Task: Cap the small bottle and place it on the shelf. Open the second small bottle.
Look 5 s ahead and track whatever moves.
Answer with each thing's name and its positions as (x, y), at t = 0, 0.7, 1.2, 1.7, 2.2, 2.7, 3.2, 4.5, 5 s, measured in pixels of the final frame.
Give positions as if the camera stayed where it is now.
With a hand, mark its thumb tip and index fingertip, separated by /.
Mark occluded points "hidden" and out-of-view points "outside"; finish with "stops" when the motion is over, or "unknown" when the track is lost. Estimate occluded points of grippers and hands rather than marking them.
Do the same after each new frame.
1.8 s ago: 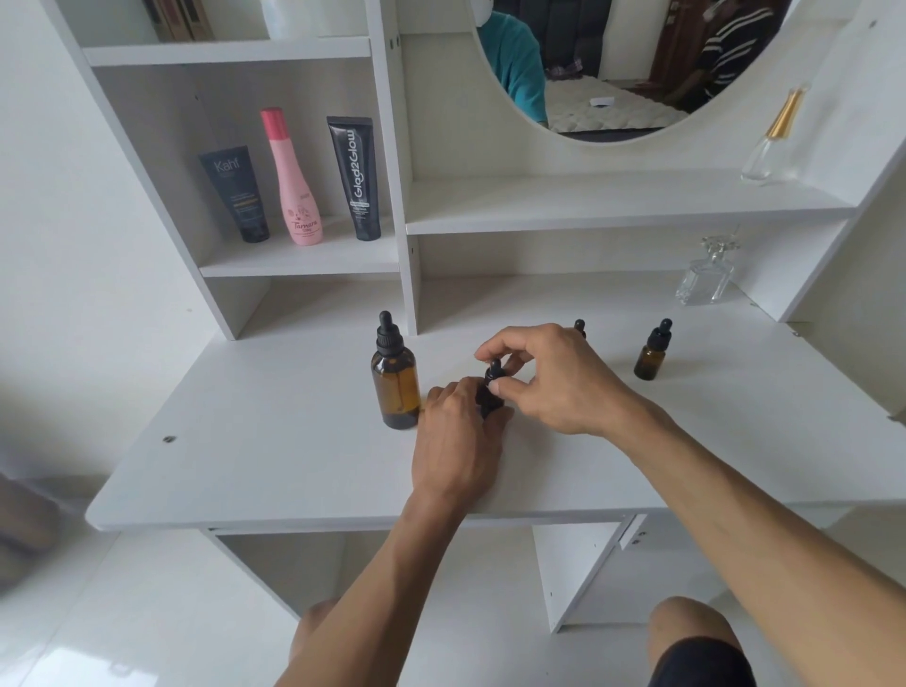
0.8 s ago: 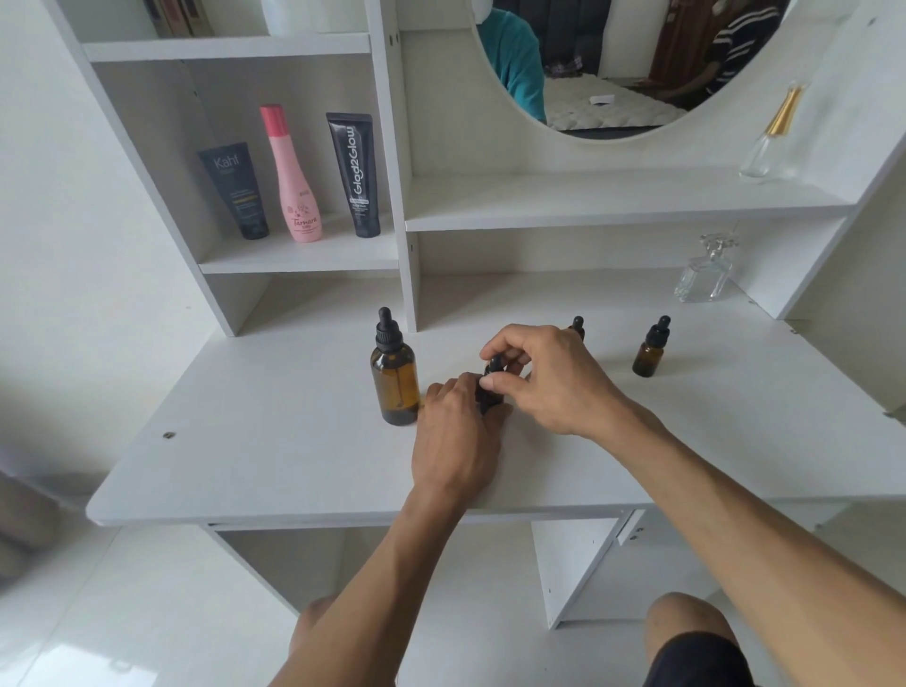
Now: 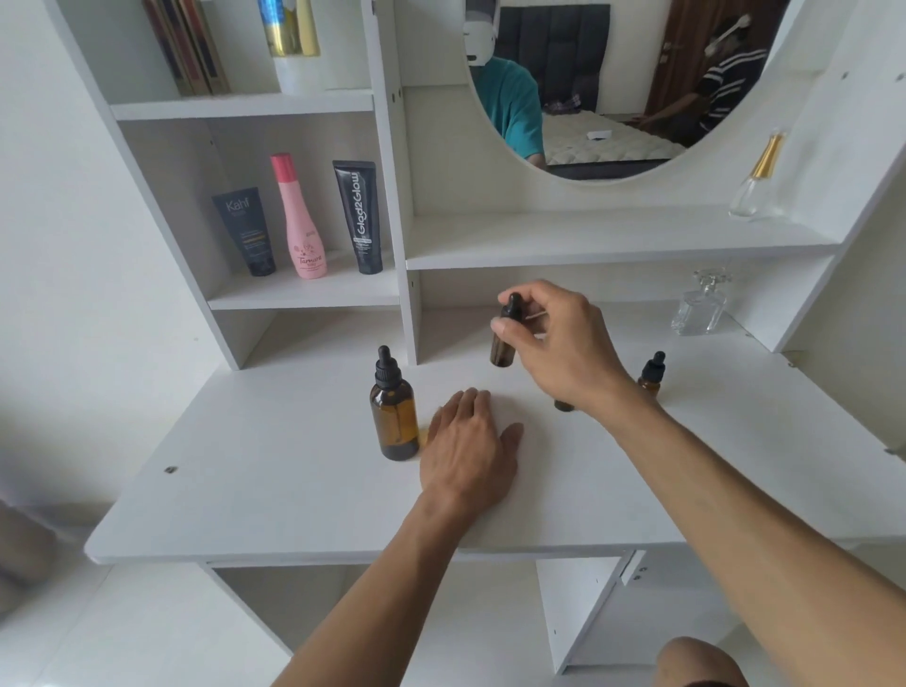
small amber dropper bottle: (505, 334) (440, 210) (440, 218) stops
short amber glass bottle: (563, 404) (563, 404) (563, 404) (563, 404) (563, 404) (564, 395) (503, 431) stops
small black dropper cap: (569, 365) (569, 365) (569, 365) (569, 365) (571, 366) (574, 368) (512, 399) (501, 411) (501, 411)
left hand: (515, 416)/(481, 385) (513, 408)/(480, 372) (514, 408)/(481, 373) (514, 409)/(481, 375) (514, 410)/(482, 379) (514, 413)/(486, 388) (517, 445)/(496, 423) (509, 441)/(494, 441) (511, 441)/(496, 444)
right hand: (498, 318)/(499, 304) (438, 191)/(443, 189) (432, 200)/(436, 189) (456, 203)/(477, 168) (555, 337)/(560, 302) (569, 373)/(560, 357) (495, 407)/(494, 382) (492, 420)/(486, 389) (496, 423)/(486, 388)

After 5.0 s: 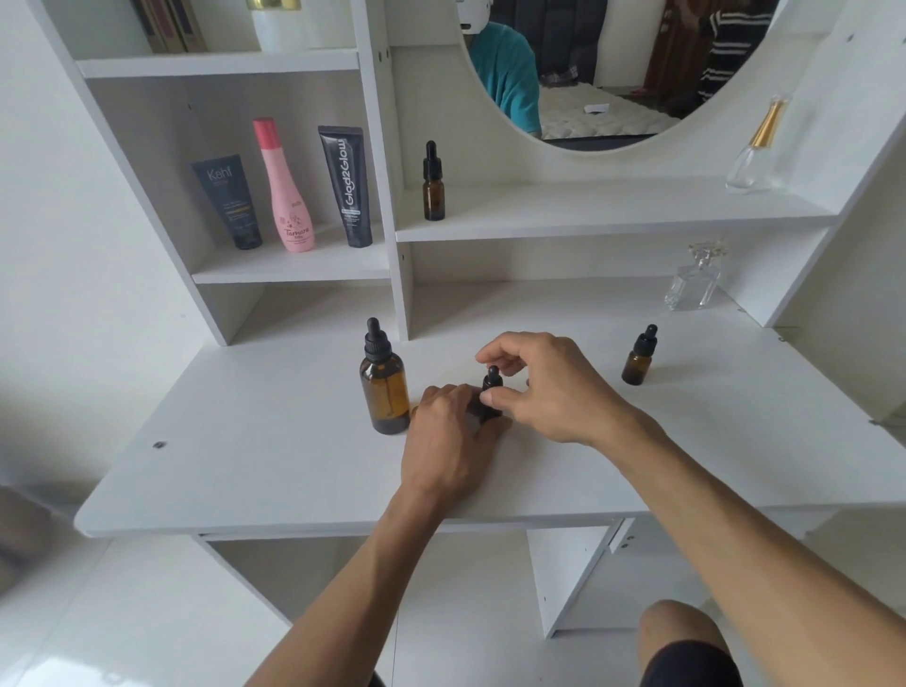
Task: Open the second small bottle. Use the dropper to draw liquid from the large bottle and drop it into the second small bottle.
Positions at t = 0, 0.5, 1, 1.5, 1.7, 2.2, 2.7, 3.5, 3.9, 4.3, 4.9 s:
small black dropper cap: (491, 381) (493, 371) (567, 364) (563, 379) (561, 381) stops
long glass dropper with black cap: (377, 341) (377, 341) (377, 341) (377, 341) (377, 341) (377, 341) (377, 341) (374, 339) (376, 339) (377, 284) (375, 289)
left hand: (502, 411)/(487, 415) (502, 411)/(491, 408) (504, 411)/(489, 407) (504, 412)/(492, 406) (503, 410)/(491, 405) (504, 411)/(490, 404) (505, 428)/(474, 399) (406, 387)/(366, 357) stops
right hand: (487, 394)/(477, 359) (484, 386)/(477, 358) (553, 366)/(555, 349) (554, 383)/(556, 353) (549, 384)/(555, 350) (542, 387)/(555, 347) (532, 372)/(540, 330) (353, 347)/(373, 325) (356, 346)/(364, 325) (362, 289)/(360, 272) (359, 260)/(365, 273)

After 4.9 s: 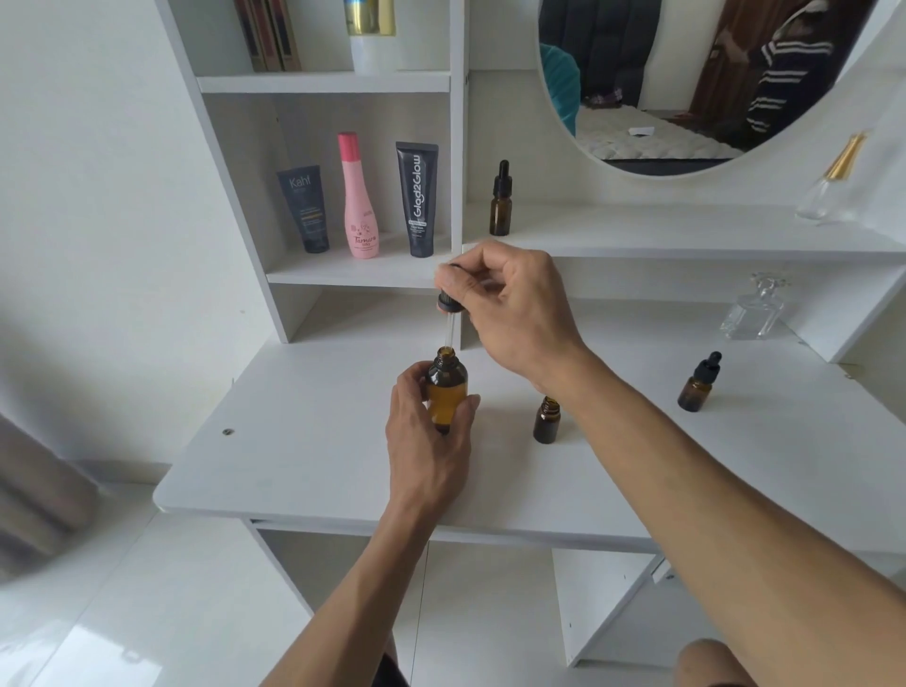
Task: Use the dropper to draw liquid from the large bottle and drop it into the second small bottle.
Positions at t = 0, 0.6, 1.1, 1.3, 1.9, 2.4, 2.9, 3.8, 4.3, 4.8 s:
long glass dropper with black cap: (452, 299) (457, 295) (502, 257) (537, 273) (581, 311) (578, 323) (576, 323) (574, 306) (475, 255) (462, 271)
right hand: (442, 270)/(445, 283) (449, 262)/(454, 277) (502, 219)/(504, 229) (538, 237)/(538, 246) (585, 278)/(586, 288) (578, 290)/(580, 302) (575, 288)/(577, 306) (572, 270)/(579, 287) (470, 216)/(475, 230) (454, 231)/(454, 252)

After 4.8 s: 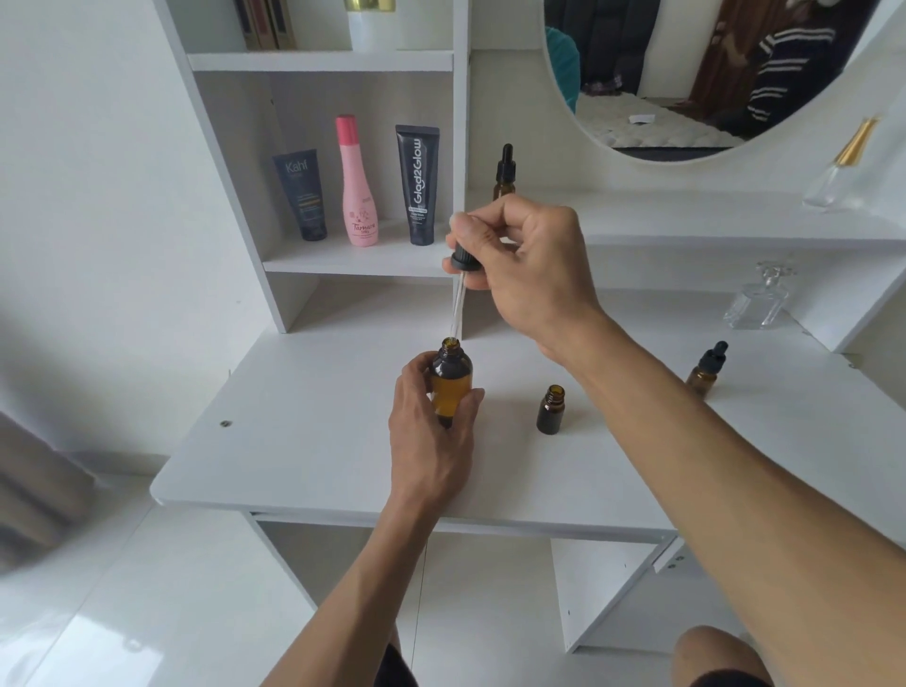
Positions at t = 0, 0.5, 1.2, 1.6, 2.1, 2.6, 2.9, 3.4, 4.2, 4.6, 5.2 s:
long glass dropper with black cap: (466, 258) (452, 318) (458, 297) (483, 252) (560, 255) (604, 298) (600, 307) (594, 312) stops
right hand: (459, 216)/(458, 238) (437, 283)/(448, 306) (445, 264)/(452, 276) (475, 210)/(480, 225) (562, 210)/(561, 229) (606, 258)/(605, 275) (600, 269)/(599, 288) (590, 275)/(592, 294) (578, 271)/(587, 292) stops

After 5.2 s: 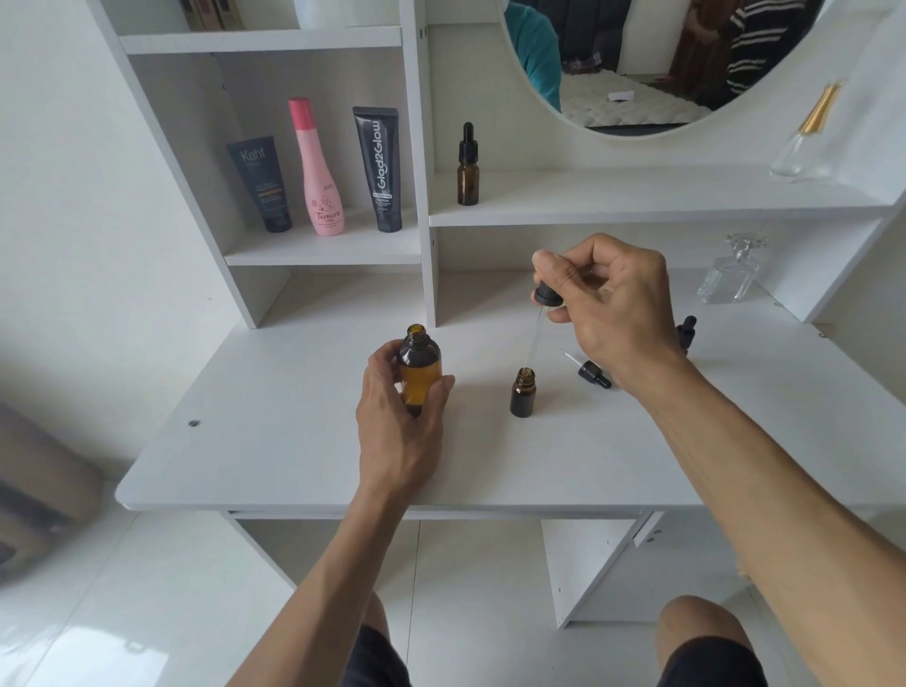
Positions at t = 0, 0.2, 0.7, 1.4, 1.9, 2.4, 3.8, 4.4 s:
long glass dropper with black cap: (549, 293) (549, 292) (485, 240) (434, 244) (424, 275) (417, 315) (525, 246) (568, 287)
right hand: (539, 250)/(550, 275) (538, 250)/(547, 271) (481, 204)/(492, 209) (417, 203)/(430, 215) (403, 236)/(420, 256) (393, 280)/(414, 300) (520, 200)/(531, 220) (565, 245)/(570, 265)

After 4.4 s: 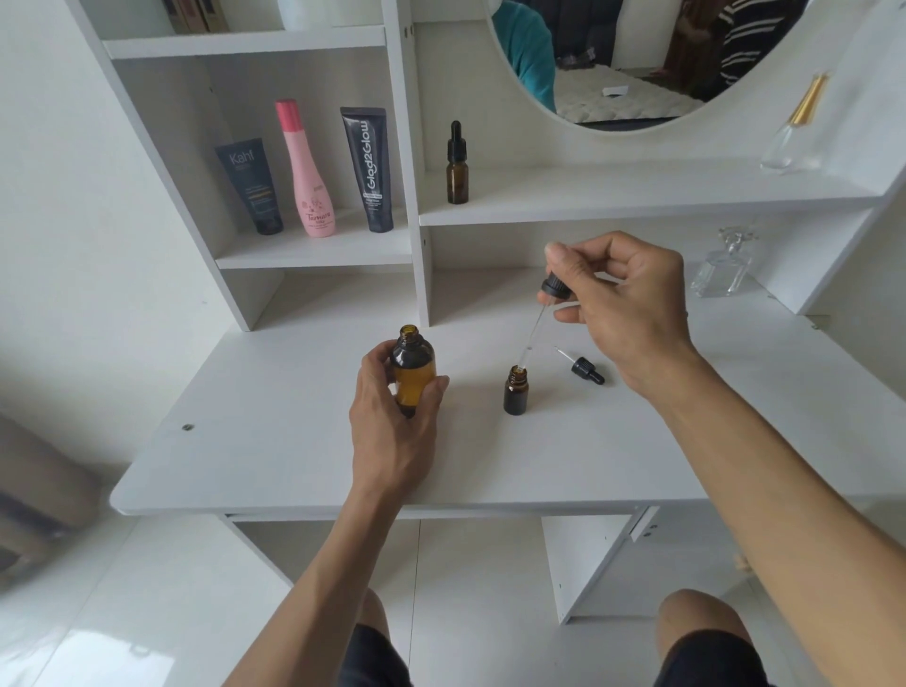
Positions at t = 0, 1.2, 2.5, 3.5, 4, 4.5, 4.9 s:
long glass dropper with black cap: (556, 285) (539, 301) (531, 305) (414, 267) (407, 334) stops
right hand: (552, 242)/(558, 262) (531, 263)/(535, 283) (520, 265)/(530, 289) (399, 228)/(414, 243) (383, 308)/(404, 315) (382, 311)/(406, 317) (390, 312)/(421, 305)

